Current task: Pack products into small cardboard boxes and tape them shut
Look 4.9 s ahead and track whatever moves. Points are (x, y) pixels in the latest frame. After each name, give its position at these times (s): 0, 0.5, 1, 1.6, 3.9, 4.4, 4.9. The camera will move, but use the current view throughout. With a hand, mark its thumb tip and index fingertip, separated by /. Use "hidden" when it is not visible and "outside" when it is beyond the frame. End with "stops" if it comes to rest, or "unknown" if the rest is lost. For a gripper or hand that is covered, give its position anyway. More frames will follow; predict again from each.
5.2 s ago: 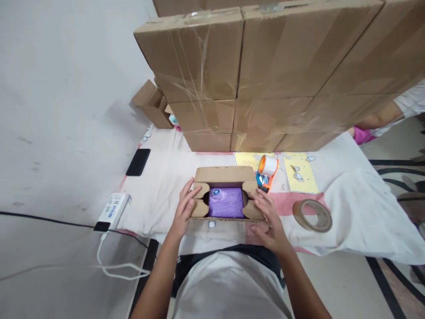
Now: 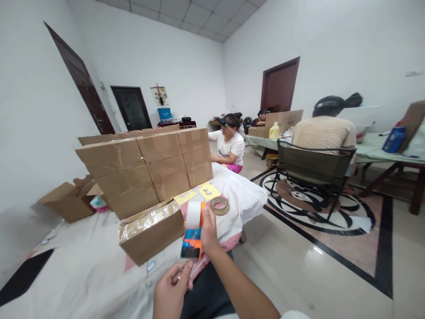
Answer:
orange and blue tape dispenser: (193, 229) (197, 230) (190, 235) (193, 238) (200, 241) stops
left hand: (193, 262)/(191, 272) (194, 263)/(191, 273) (188, 267)/(185, 288) (190, 267)/(186, 291) unknown

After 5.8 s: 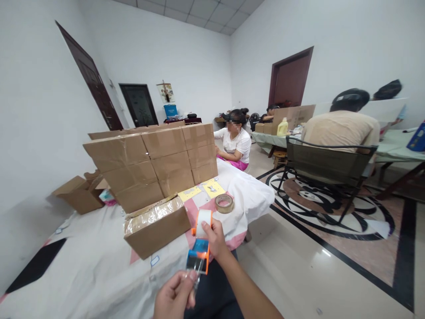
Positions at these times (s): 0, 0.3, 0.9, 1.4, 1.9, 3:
left hand: (195, 269)/(190, 296) (192, 268)/(189, 296) (194, 269)/(188, 296) (195, 269)/(188, 296) (193, 268)/(190, 294) (197, 263)/(197, 282)
right hand: (202, 221)/(201, 230) (205, 219)/(202, 230) (210, 219)/(205, 222) (211, 217)/(203, 224) (204, 219)/(204, 231) (212, 216)/(210, 217)

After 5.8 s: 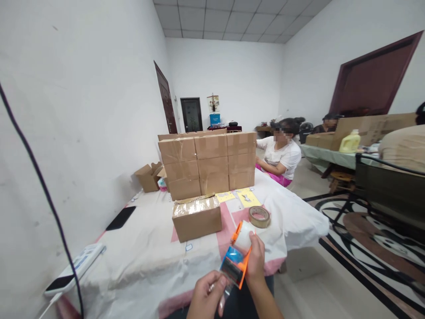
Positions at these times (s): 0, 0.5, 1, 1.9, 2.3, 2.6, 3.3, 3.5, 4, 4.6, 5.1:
small cardboard box: (197, 219) (197, 219) (197, 219) (197, 219) (197, 219) (197, 219) (198, 217) (201, 215) (201, 216) (196, 224) (281, 194)
orange and blue tape dispenser: (238, 253) (229, 259) (250, 217) (238, 205) (235, 201) stops
left hand: (225, 276)/(229, 290) (219, 279)/(222, 296) (204, 277)/(208, 282) (198, 268)/(202, 274) (201, 269)/(203, 271) (201, 271)/(202, 269) (185, 225)/(180, 209) (191, 216)/(187, 198) (195, 219)/(197, 208) (184, 229)/(183, 215) (203, 246)/(203, 232)
right hand: (250, 232)/(247, 233) (239, 236)/(234, 241) (267, 205)/(259, 208) unknown

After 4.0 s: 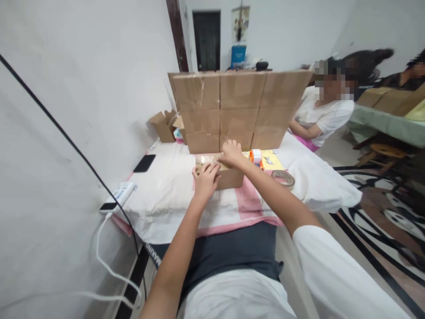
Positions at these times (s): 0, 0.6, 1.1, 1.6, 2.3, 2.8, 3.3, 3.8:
small cardboard box: (221, 172) (216, 178) (312, 163) (298, 139) (296, 146) stops
small cardboard box: (164, 126) (164, 126) (164, 126) (164, 126) (165, 122) (165, 120) (147, 125) (161, 161)
pale blue and pink wipes pack: (178, 135) (178, 135) (178, 135) (178, 135) (178, 131) (178, 131) (172, 133) (219, 160)
left hand: (219, 175)/(221, 165) (208, 183)/(209, 170) (223, 196)/(222, 185) (199, 171)/(203, 158) (173, 132)/(156, 132) (173, 132)/(156, 130) (159, 140)/(133, 139) (171, 183)/(141, 178)
right hand: (220, 157)/(222, 148) (242, 197)/(251, 162) (318, 165)/(346, 155) (275, 137)/(294, 124) (175, 138)/(177, 132) (178, 134)/(178, 134) (170, 136)/(168, 137) (228, 141)/(234, 151)

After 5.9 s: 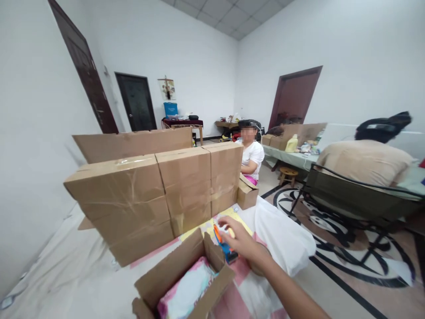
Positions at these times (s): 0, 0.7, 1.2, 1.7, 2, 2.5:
orange and blue tape dispenser: (224, 242) (224, 242) (224, 242) (220, 244) (239, 242) (243, 246)
small cardboard box: hidden (187, 283) (189, 282) (188, 284) (199, 273) (192, 284)
right hand: (218, 238)/(213, 230) (212, 267)/(209, 233) (236, 245)/(232, 236) (222, 236)/(223, 238) (243, 229)/(237, 228) (255, 244)/(244, 249)

